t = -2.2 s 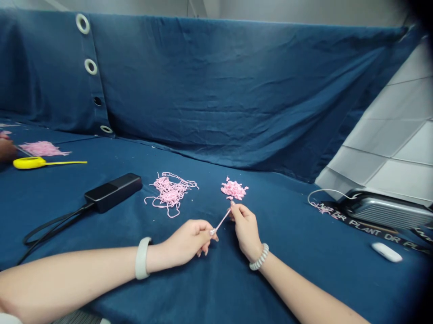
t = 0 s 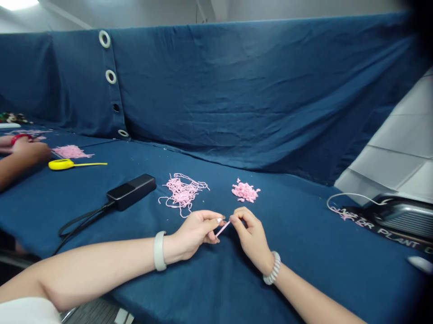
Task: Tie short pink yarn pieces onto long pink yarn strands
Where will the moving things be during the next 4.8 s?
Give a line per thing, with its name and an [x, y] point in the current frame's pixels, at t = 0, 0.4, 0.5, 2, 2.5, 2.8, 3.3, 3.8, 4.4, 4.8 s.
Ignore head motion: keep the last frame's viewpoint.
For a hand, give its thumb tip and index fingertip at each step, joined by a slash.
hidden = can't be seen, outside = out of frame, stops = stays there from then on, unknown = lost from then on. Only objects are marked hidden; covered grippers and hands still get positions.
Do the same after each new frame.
left hand: [224, 219]/[225, 219] [228, 226]/[223, 214] [228, 228]/[223, 215] [233, 234]/[226, 244] [228, 233]/[225, 238] [228, 228]/[222, 236] [228, 228]/[223, 236] [228, 227]/[221, 235] [231, 235]/[227, 240] [232, 235]/[228, 248]
right hand: [232, 216]/[234, 226] [229, 219]/[228, 228] [228, 220]/[227, 228] [228, 223]/[230, 221] [235, 212]/[228, 210] [228, 218]/[220, 219] [226, 218]/[227, 227] [226, 217]/[220, 222] [230, 216]/[229, 228] [230, 218]/[232, 233]

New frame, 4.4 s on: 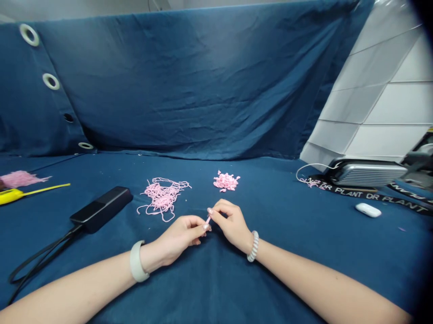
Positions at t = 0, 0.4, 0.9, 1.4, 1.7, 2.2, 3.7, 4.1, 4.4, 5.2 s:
pink yarn strand: [208, 221] [210, 224] [209, 213] [204, 218] [201, 212] [205, 217] [209, 233] [208, 229] [205, 219] [201, 221]
left hand: [212, 227]/[210, 232] [212, 227]/[211, 240] [206, 219]/[206, 229] [205, 216]/[206, 221] [202, 214]/[203, 213] [207, 218]/[205, 219] [213, 235]/[209, 237] [211, 228]/[207, 231] [206, 217]/[203, 222] [203, 219]/[199, 222]
right hand: [209, 209]/[210, 220] [210, 211]/[214, 225] [215, 201]/[220, 214] [206, 214]/[209, 225] [208, 212]/[209, 220] [209, 212]/[209, 218] [202, 218]/[213, 237] [203, 217]/[211, 229] [207, 212]/[209, 223] [208, 211]/[207, 213]

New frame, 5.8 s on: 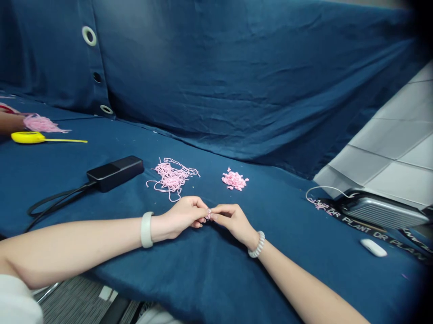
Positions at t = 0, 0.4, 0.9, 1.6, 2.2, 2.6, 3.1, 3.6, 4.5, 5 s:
pink yarn strand: [208, 215] [210, 214] [210, 215] [211, 216] [208, 211] [207, 207] [206, 200] [212, 193] [210, 190] [209, 191]
left hand: [212, 211]/[208, 214] [213, 212]/[208, 214] [214, 214]/[211, 215] [214, 215]/[211, 216] [211, 207]/[208, 210] [209, 202]/[206, 206] [203, 196]/[200, 192] [213, 195]/[207, 193] [207, 190]/[206, 193] [210, 190]/[210, 188]
right hand: [210, 216]/[206, 215] [211, 215]/[208, 219] [213, 216]/[212, 219] [214, 215]/[212, 222] [213, 208]/[213, 213] [213, 206]/[206, 204] [212, 197]/[203, 198] [210, 193]/[208, 195] [211, 190]/[212, 197] [211, 191]/[213, 198]

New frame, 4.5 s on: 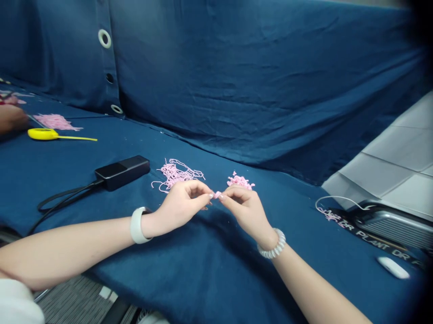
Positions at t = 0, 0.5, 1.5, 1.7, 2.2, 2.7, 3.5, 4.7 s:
pink yarn strand: [217, 195] [216, 196] [212, 204] [219, 199] [244, 190] hidden hidden hidden
pink yarn strand: hidden hidden hidden hidden hidden hidden [186, 188] [222, 196]
left hand: [215, 195]/[213, 198] [218, 196]/[217, 193] [214, 201]/[213, 208] [211, 200]/[212, 202] [211, 201]/[213, 203] [218, 221]/[220, 221] [185, 189]/[190, 190] [209, 202]/[210, 205]
right hand: [219, 195]/[219, 202] [219, 196]/[220, 204] [214, 197]/[213, 210] [218, 195]/[216, 208] [242, 186]/[244, 181] [234, 196]/[235, 184] [233, 196]/[233, 186] [247, 174]/[247, 183]

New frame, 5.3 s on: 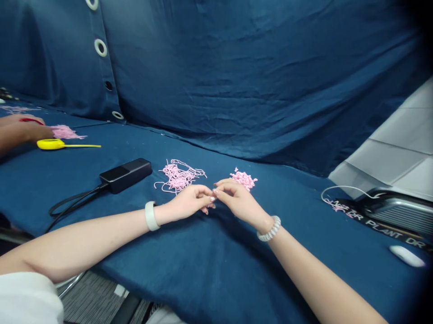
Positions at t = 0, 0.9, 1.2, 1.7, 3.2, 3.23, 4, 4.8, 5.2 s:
pink yarn strand: [214, 195] [217, 187] [220, 189] [226, 190] [217, 199] [216, 201] [208, 207] [205, 205] [202, 198]
left hand: [217, 198]/[216, 198] [197, 166]/[204, 180] [187, 158]/[191, 173] [200, 171]/[205, 165] [210, 182]/[206, 185] [210, 182]/[207, 185] [215, 198]/[218, 199] [211, 186]/[206, 188] [205, 178]/[200, 182]
right hand: [215, 190]/[214, 197] [231, 194]/[238, 205] [235, 192]/[242, 203] [269, 186]/[267, 192] [250, 166]/[250, 151] [246, 167]/[245, 155] [213, 198]/[213, 204] [210, 194]/[209, 200] [197, 211]/[193, 220]

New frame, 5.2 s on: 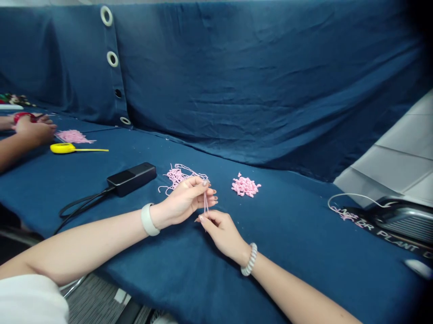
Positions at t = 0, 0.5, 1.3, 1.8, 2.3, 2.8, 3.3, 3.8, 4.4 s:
pink yarn strand: [206, 203] [191, 222] [223, 205] [220, 204] [216, 207] [216, 208] [216, 208] [219, 206] [214, 210]
left hand: [209, 183]/[204, 187] [213, 190]/[209, 196] [219, 208]/[218, 214] [214, 206]/[216, 218] [218, 199]/[219, 201] [221, 207]/[219, 210] [222, 205]/[218, 213] stops
right hand: [200, 216]/[196, 225] [216, 204]/[215, 205] [230, 195]/[226, 198] [223, 197]/[221, 207] [226, 197]/[222, 202] [221, 199]/[220, 205] [220, 199]/[219, 207] [224, 198]/[215, 196] [217, 203]/[214, 205]

